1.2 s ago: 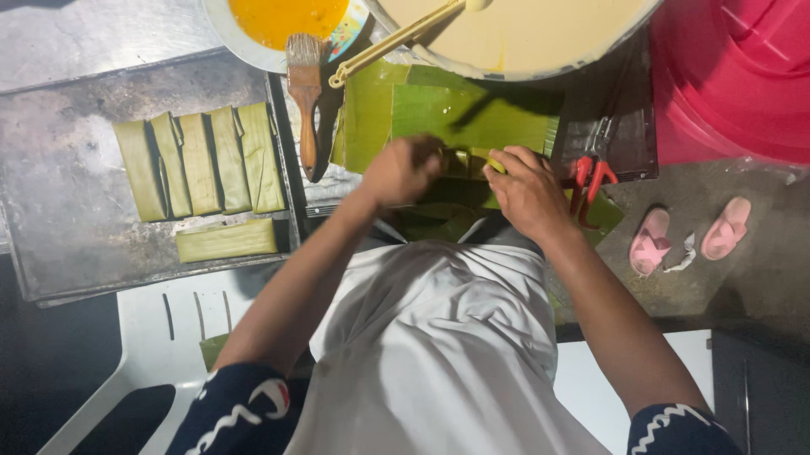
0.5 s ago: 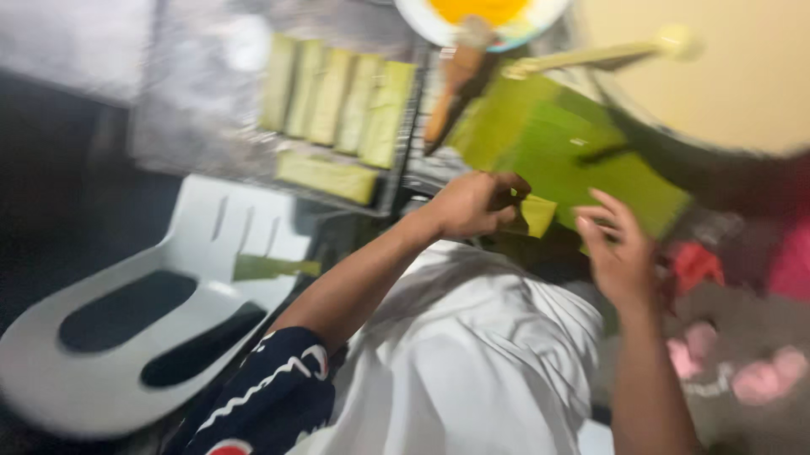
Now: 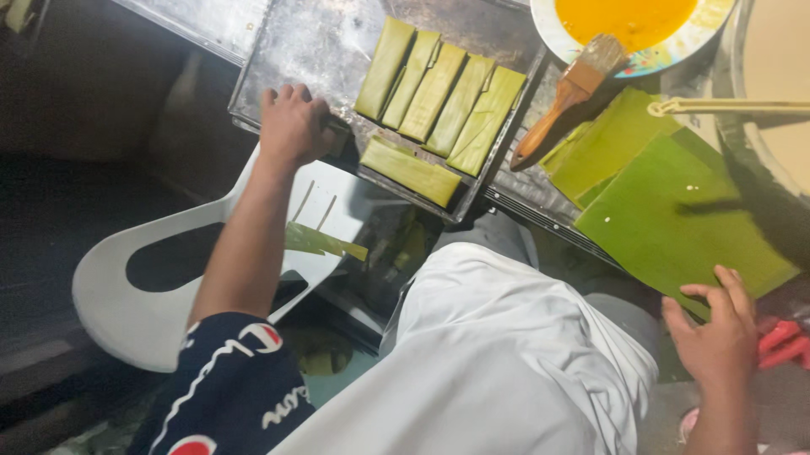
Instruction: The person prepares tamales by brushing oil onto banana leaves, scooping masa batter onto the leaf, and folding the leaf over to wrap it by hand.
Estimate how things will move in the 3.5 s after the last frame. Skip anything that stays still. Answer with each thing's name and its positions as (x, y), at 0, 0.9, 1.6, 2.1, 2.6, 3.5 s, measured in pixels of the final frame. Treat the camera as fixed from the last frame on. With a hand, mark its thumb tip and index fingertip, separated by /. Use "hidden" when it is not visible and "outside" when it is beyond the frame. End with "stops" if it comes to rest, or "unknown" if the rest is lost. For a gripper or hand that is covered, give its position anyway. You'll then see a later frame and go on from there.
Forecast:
wooden-handled basting brush: (570, 92) (570, 92) (657, 182) (686, 253) (600, 99) (611, 179)
long-handled yellow plastic scoop: (747, 107) (747, 107) (747, 107) (747, 107) (747, 107) (748, 139)
left hand: (327, 131)/(321, 115) (528, 155)/(527, 120) (627, 228)/(641, 192) (643, 274)/(673, 248) (587, 133)/(594, 118) (715, 130)/(692, 128)
right hand: (669, 305)/(688, 298) (688, 302)/(701, 297) stops

